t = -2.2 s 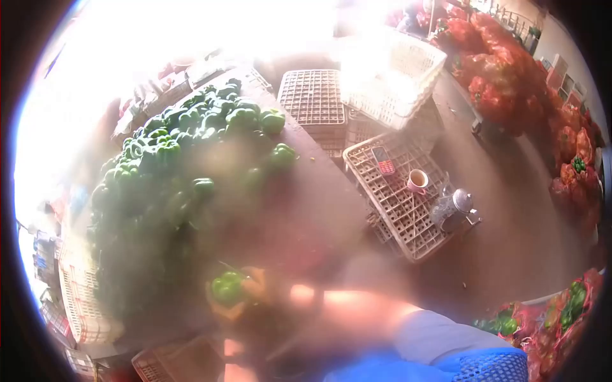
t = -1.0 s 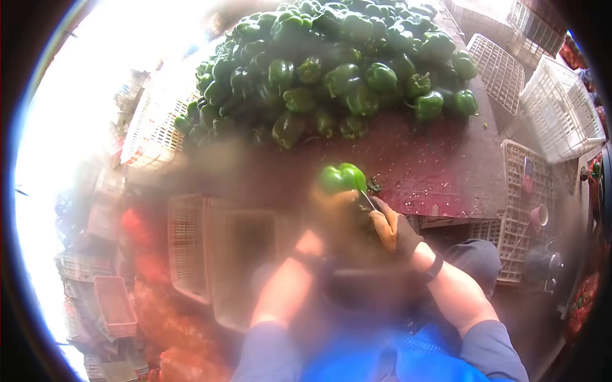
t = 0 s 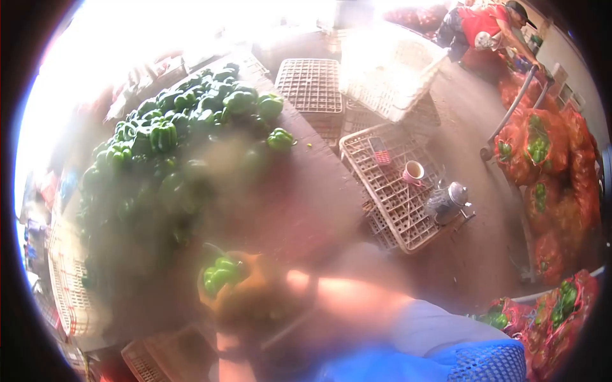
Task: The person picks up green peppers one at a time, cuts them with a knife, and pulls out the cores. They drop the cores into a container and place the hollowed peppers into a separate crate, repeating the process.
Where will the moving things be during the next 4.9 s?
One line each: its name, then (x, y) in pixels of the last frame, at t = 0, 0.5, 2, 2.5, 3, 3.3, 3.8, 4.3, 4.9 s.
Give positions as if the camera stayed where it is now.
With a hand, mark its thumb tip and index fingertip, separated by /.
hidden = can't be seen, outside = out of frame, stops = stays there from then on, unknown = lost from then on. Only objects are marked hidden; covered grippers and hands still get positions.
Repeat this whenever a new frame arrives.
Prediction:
curved knife: (216, 251) (220, 246) (225, 246) (232, 239) (235, 236) (239, 231) (228, 243) (230, 245) (221, 251)
left hand: (224, 286)/(208, 267) (227, 292)/(213, 267) (234, 278)/(226, 268) (225, 288)/(214, 267) (205, 290)/(204, 279) (240, 290)/(228, 272) (245, 285)/(227, 267) (227, 289)/(221, 269) (220, 288)/(221, 270)
right hand: (235, 293)/(226, 260) (237, 293)/(223, 259) (236, 282)/(227, 261) (241, 276)/(232, 259) (241, 270)/(235, 253) (239, 263)/(236, 247) (235, 279)/(232, 254) (237, 278)/(230, 254) (236, 281)/(226, 252)

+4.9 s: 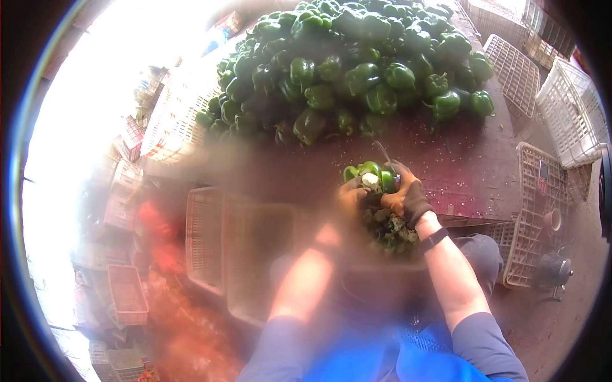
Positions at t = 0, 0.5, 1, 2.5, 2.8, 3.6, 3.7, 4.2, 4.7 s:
curved knife: (387, 159) (397, 157) (410, 150) (420, 138) (400, 157) (377, 197) (375, 189) (389, 163) (404, 158)
green bell pepper: (309, 126) (309, 126) (309, 126) (327, 141) (359, 169) (350, 172) (347, 172) (368, 180) (376, 180)
left hand: (364, 192)/(374, 176) (372, 209)/(368, 177) (377, 193)/(370, 180) (333, 155)/(310, 127) (365, 185)/(341, 157) (357, 182)/(343, 164) (352, 181)/(341, 163) (371, 191)/(361, 168) (375, 194)/(367, 171)
right hand: (382, 196)/(390, 164) (383, 189)/(391, 165) (394, 174)/(391, 167) (408, 172)/(403, 159) (400, 177)/(392, 172) (373, 206)/(379, 194) (372, 207)/(378, 197) (374, 197)/(377, 176) (387, 194)/(387, 179)

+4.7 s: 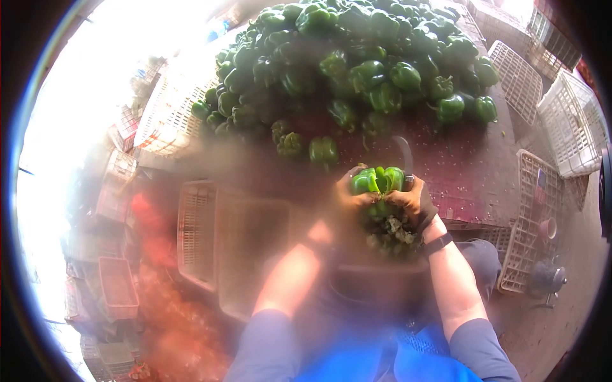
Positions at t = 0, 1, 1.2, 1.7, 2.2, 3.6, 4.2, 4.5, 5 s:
curved knife: (407, 159) (411, 156) (409, 152) (397, 147) (389, 146) (408, 146) (422, 148) (418, 153) (391, 168)
green bell pepper: (378, 180) (386, 166) (388, 162) (381, 160) (381, 163) (363, 172) hidden hidden hidden
green bell pepper: (323, 151) (323, 151) (323, 151) (323, 151) (323, 151) (323, 151) (337, 159) (344, 163) (356, 171)
left hand: (376, 195)/(369, 171) (382, 189)/(376, 163) (380, 193)/(378, 171) (387, 188)/(377, 173) (395, 195)/(383, 176) (371, 189)/(372, 165) (283, 174)/(276, 173) (321, 145)/(309, 150) (359, 183)/(338, 164)
right hand: (388, 196)/(388, 180) (396, 181)/(402, 165) (391, 176)/(402, 157) (379, 173)/(401, 153) (378, 181)/(397, 148) (395, 184)/(391, 165) (405, 187)/(404, 171) (407, 189)/(405, 176) (391, 190)/(390, 180)

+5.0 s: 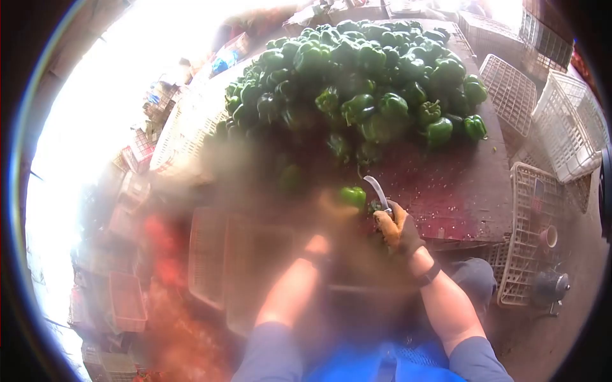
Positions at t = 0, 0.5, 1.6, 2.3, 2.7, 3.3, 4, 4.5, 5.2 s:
curved knife: (380, 194) (368, 218) (399, 177) (382, 188) (377, 188) (394, 176) (361, 210) (371, 192) (359, 199)
green bell pepper: (351, 198) (353, 200) (368, 202) (365, 210) (359, 213) (354, 206) hidden hidden hidden
green bell pepper: (291, 178) (291, 178) (291, 178) (291, 178) (291, 178) (291, 178) (291, 178) (314, 193) (346, 203)
left hand: (354, 209)/(335, 192) (359, 208)/(342, 196) (365, 213)/(365, 198) (372, 214)/(368, 196) (367, 213)/(368, 197) (349, 205)/(355, 193) (260, 214)/(250, 204) (312, 186)/(301, 183) (348, 212)/(335, 199)
right hand: (379, 214)/(380, 205) (366, 229)/(370, 215) (386, 206)/(381, 202) (373, 217)/(380, 204) (369, 221)/(371, 198) (376, 216)/(375, 193) (364, 232)/(366, 231) (368, 214)/(370, 214) (360, 211)/(359, 206)

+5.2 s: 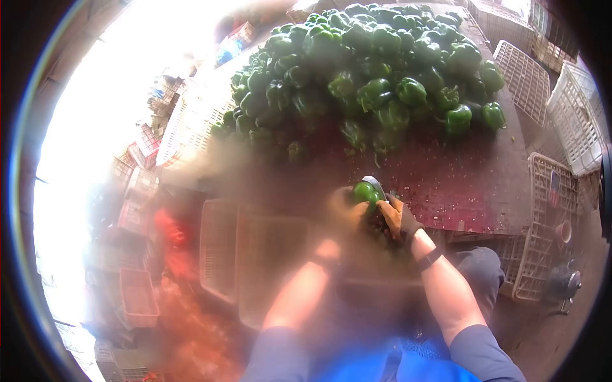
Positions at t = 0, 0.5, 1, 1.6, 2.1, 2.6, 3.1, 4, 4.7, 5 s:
curved knife: (378, 189) (380, 213) (396, 192) (407, 175) (412, 171) (409, 180) (401, 169) (401, 184) (421, 199) (475, 163)
green bell pepper: (364, 195) (365, 193) (369, 197) (380, 203) (381, 206) (381, 188) (393, 192) (383, 207) hidden hidden
left hand: (366, 204)/(353, 190) (371, 204)/(352, 176) (365, 193)/(358, 178) (383, 203)/(382, 190) (377, 200)/(380, 193) (374, 198)/(368, 178) (401, 213)/(387, 185) (383, 198)/(381, 184) (300, 202)/(291, 185) (431, 157)/(422, 129)
right hand: (379, 202)/(377, 197) (375, 225)/(371, 215) (384, 216)/(388, 203) (384, 218)/(388, 189) (395, 209)/(390, 193) (392, 196)/(392, 196) (393, 223)/(386, 210) (392, 218)/(399, 194) (424, 225)/(422, 218) (478, 195)/(467, 182)

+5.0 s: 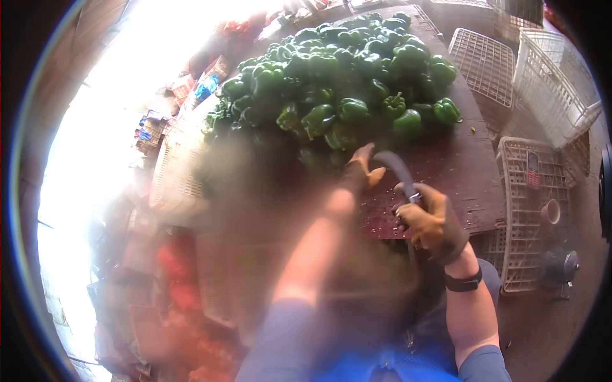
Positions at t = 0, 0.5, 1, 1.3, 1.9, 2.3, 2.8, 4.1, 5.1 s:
curved knife: (402, 174) (431, 153) (428, 157) (424, 155) (374, 185) (374, 183) (366, 193) (354, 199) (349, 202)
green bell pepper: (339, 161) (339, 161) (339, 161) (336, 162) (352, 211) (364, 214) (355, 226) (344, 229) (337, 231)
left hand: (380, 170)/(369, 145) (339, 185)/(353, 176) (294, 209)/(282, 188) (340, 167)/(326, 151) (360, 220)/(363, 206) (370, 223)/(365, 200) (354, 240)/(353, 214) (344, 230)/(347, 221) (346, 235)/(345, 221)
right hand: (405, 206)/(398, 193) (427, 185)/(422, 169) (425, 191)/(419, 176) (421, 186)/(417, 174) (374, 216)/(373, 203) (368, 220)/(367, 206) (360, 227)/(358, 217) (356, 239)/(352, 217) (351, 235)/(348, 221)

